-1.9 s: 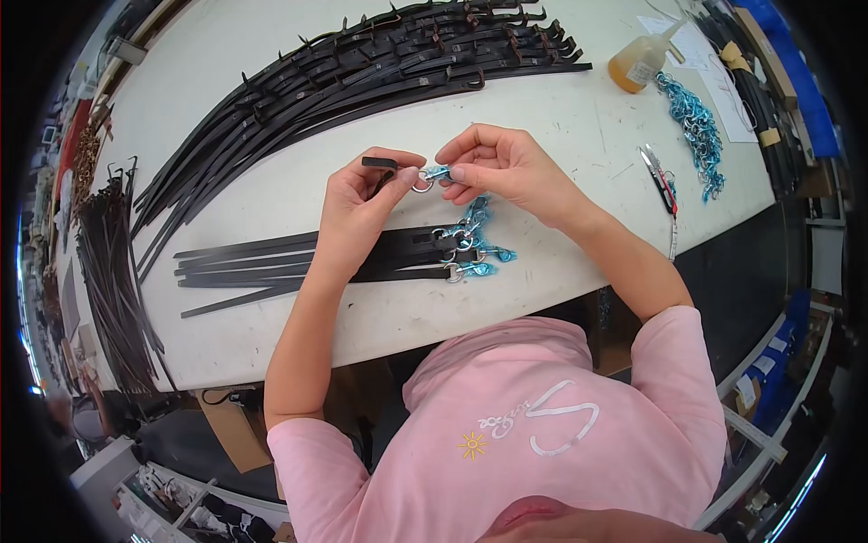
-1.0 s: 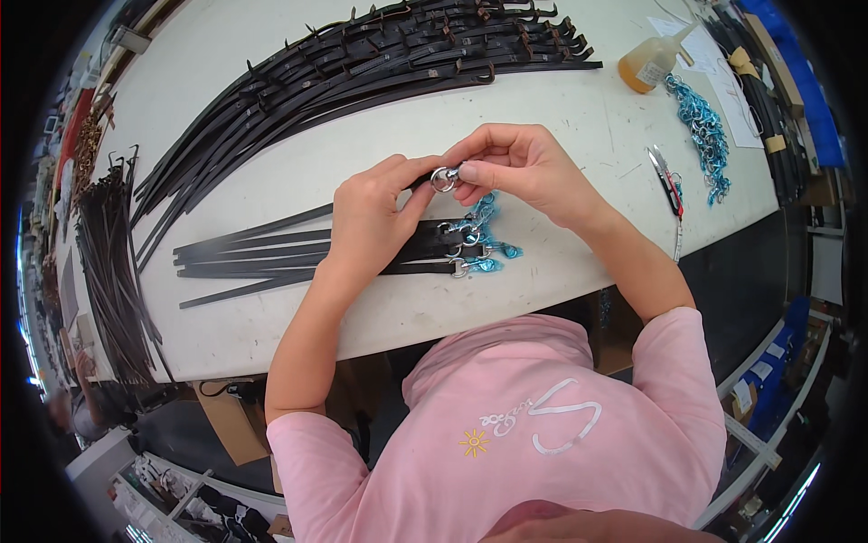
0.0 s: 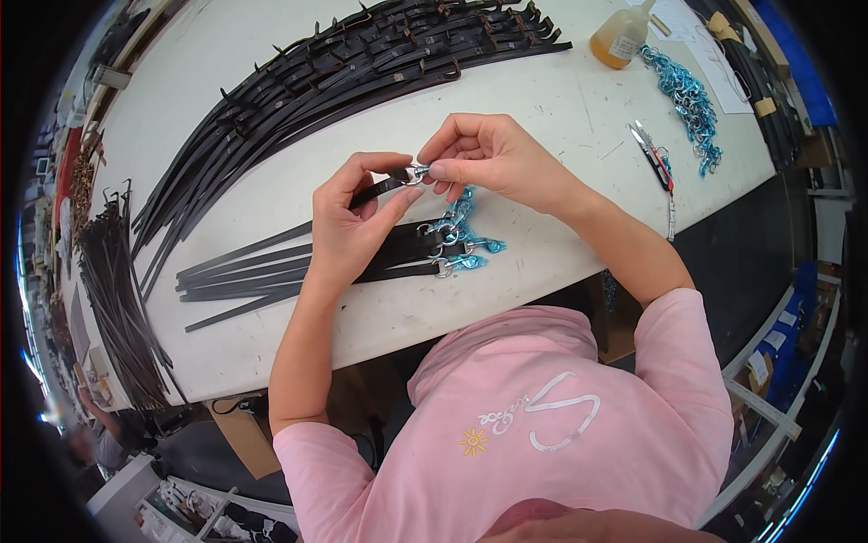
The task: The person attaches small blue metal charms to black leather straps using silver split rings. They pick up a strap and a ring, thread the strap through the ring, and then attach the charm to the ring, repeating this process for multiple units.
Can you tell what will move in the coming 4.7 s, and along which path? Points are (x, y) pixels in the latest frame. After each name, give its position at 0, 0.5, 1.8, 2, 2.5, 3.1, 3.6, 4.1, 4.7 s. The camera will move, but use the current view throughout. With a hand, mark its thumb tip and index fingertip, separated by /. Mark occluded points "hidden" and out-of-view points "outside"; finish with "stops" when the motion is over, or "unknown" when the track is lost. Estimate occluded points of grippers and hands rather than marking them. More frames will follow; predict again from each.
black leather strap: (305, 228) (304, 225) (314, 229) (311, 225) (317, 223) (319, 225) (324, 227) (316, 223) (316, 221)
blue metal clasp with silver ring: (422, 171) (422, 172) (460, 197) (468, 193) (477, 188) (467, 177) (459, 169) (473, 181) (455, 171)
left hand: (413, 193)/(402, 166) (417, 192)/(409, 158) (444, 210)/(440, 179) (423, 202)/(418, 179) (419, 194)/(415, 178) (421, 194)/(416, 180) (429, 195)/(425, 175) (418, 193)/(413, 177) (421, 195)/(417, 180)
right hand: (433, 171)/(425, 163) (438, 174)/(428, 160) (436, 196)/(436, 198) (439, 185)/(439, 189) (434, 179)/(439, 186) (434, 181)/(441, 187) (430, 183)/(443, 186) (440, 174)/(433, 180) (446, 184)/(435, 180)

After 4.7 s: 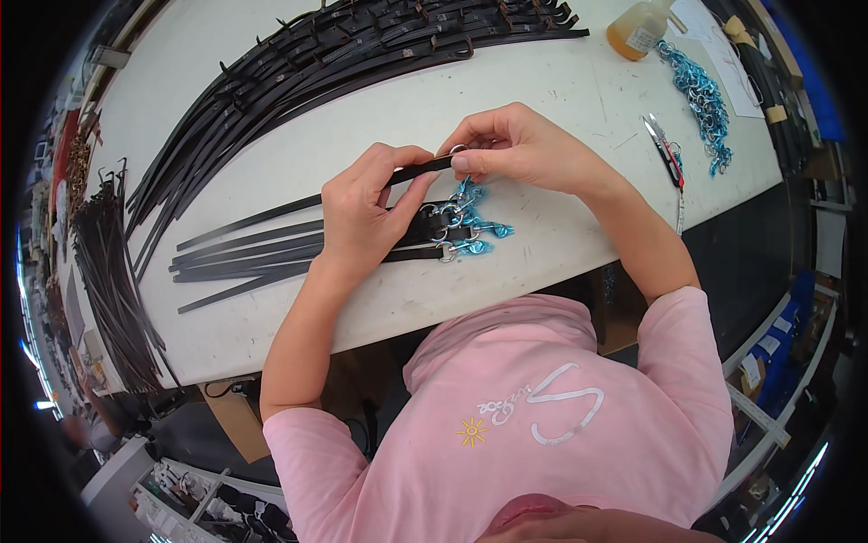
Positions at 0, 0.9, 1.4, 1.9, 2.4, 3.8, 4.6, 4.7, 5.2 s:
black leather strap: (315, 200) (315, 202) (308, 215) (308, 215) (318, 215) (296, 221) (311, 214) stops
left hand: (427, 175)/(423, 159) (428, 177)/(427, 155) (437, 166)/(439, 181) (437, 165)/(436, 179) (427, 168)/(430, 180) (424, 191)/(420, 190) (417, 180)/(416, 187) stops
right hand: (454, 164)/(442, 160) (444, 165)/(452, 169) (445, 167)/(453, 170) (444, 163)/(451, 166) (453, 163)/(449, 160) (449, 193)/(450, 186) (443, 184)/(450, 182) (441, 180)/(445, 183) (459, 159)/(444, 165)

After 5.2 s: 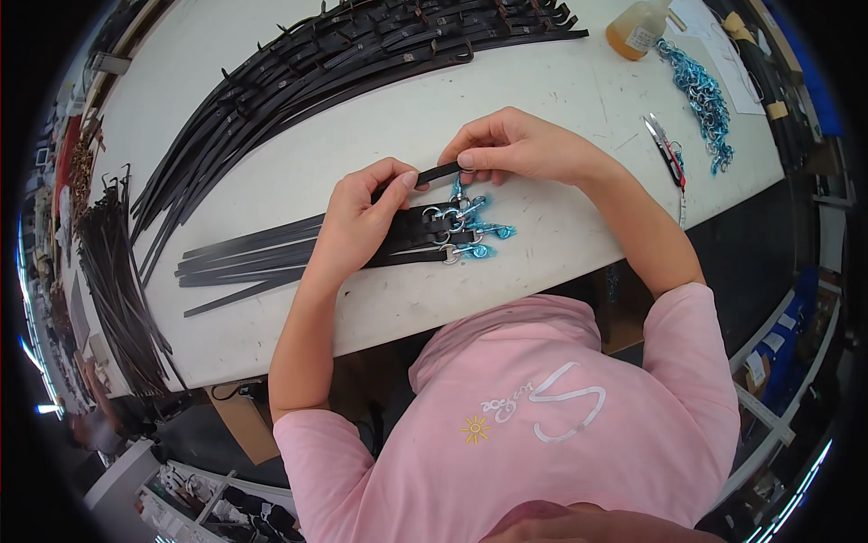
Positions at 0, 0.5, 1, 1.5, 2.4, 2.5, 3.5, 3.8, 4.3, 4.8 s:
left hand: (413, 174)/(417, 189) (411, 175)/(413, 183) (431, 174)/(432, 173) (429, 167)/(432, 173) (430, 163)/(431, 175) (430, 164)/(430, 175) (426, 167)/(430, 173) stops

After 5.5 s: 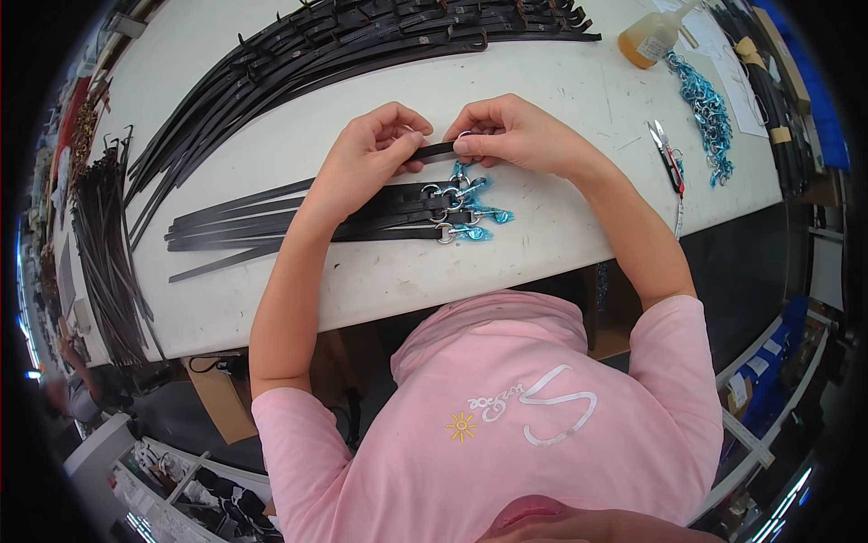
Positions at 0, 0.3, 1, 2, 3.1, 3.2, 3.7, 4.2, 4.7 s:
black leather strap: (308, 185) (320, 174) (325, 169) (320, 172) (324, 170) (324, 171) (324, 170) (324, 170) (324, 181)
left hand: (420, 139)/(428, 134) (433, 157)/(432, 137) (431, 157)/(430, 139) (431, 153)/(429, 133) (432, 152)/(434, 135) (432, 152)/(433, 135) (431, 152)/(432, 134) (429, 151)/(429, 134) (441, 161)/(436, 148)
right hand: (455, 148)/(449, 146) (457, 140)/(448, 142) (461, 146)/(450, 144) (452, 133)/(448, 141) (454, 134)/(453, 151) (454, 135)/(453, 150) (456, 134)/(454, 149) (454, 134)/(454, 150) (450, 150)/(462, 160)

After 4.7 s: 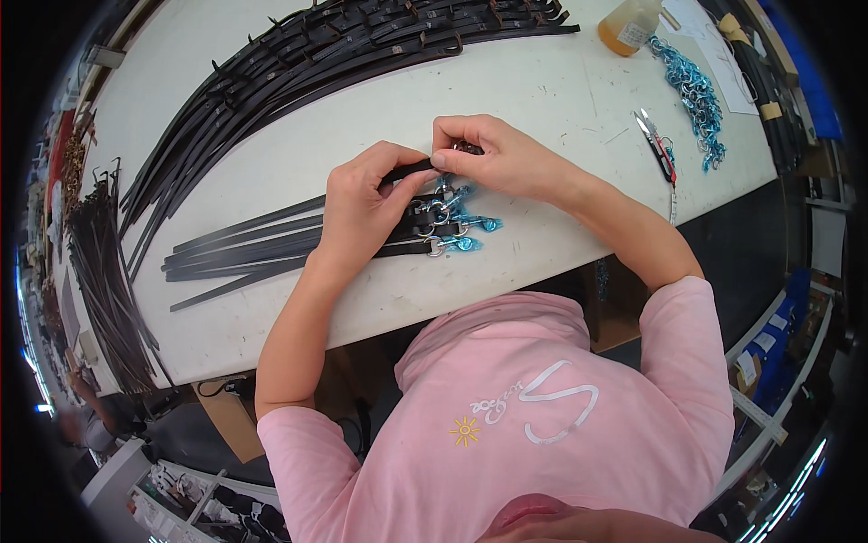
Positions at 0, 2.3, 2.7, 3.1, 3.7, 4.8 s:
left hand: (425, 173)/(420, 160) (431, 179)/(423, 168) (425, 177)/(417, 165) (420, 178)/(414, 163) (420, 178)/(414, 166) (416, 154)/(424, 167)
right hand: (433, 162)/(447, 170) (430, 158)/(454, 166) (440, 140)/(439, 157) (449, 162)/(438, 150) (441, 153)/(437, 145) (432, 152)/(437, 157)

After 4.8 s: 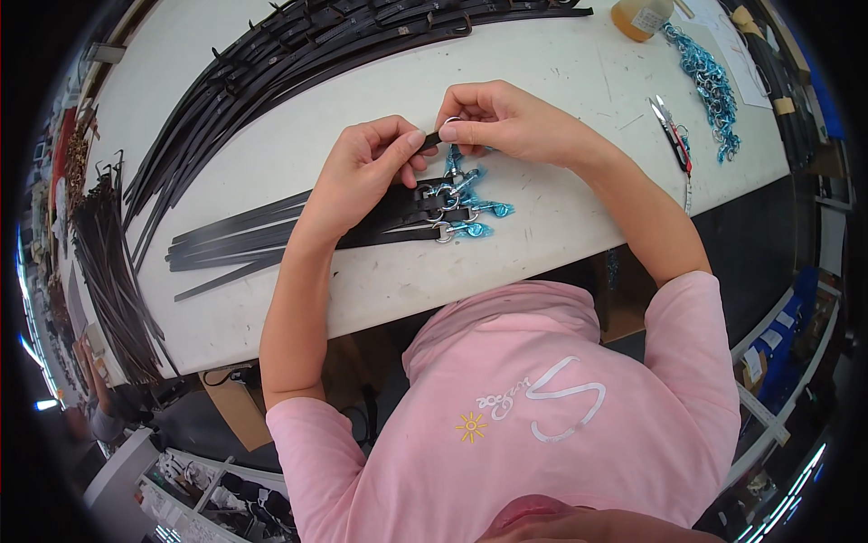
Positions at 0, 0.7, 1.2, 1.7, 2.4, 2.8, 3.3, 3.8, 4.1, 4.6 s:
black leather strap: (305, 197) (296, 202) (290, 206) (298, 195) (310, 179) (305, 179) (311, 187) stops
blue metal clasp with silver ring: (454, 124) (473, 140) (480, 142) (481, 142) (480, 138) (475, 146) (480, 168) stops
left hand: (423, 135)/(431, 150) (424, 147)/(426, 149) (422, 147)/(426, 150) (422, 150)/(418, 139) (420, 142)/(416, 141) (422, 142)/(420, 148) (259, 92)/(255, 86) (266, 78)/(264, 67) (277, 91)/(277, 70) (323, 102)/(316, 91)
right hand: (440, 133)/(446, 139) (438, 128)/(443, 135) (436, 126)/(445, 136) (439, 127)/(445, 135) (445, 128)/(444, 133) (442, 139)/(446, 142) (484, 109)/(479, 100) (511, 462)/(525, 460) (675, 87)/(673, 71) (709, 88)/(712, 86)

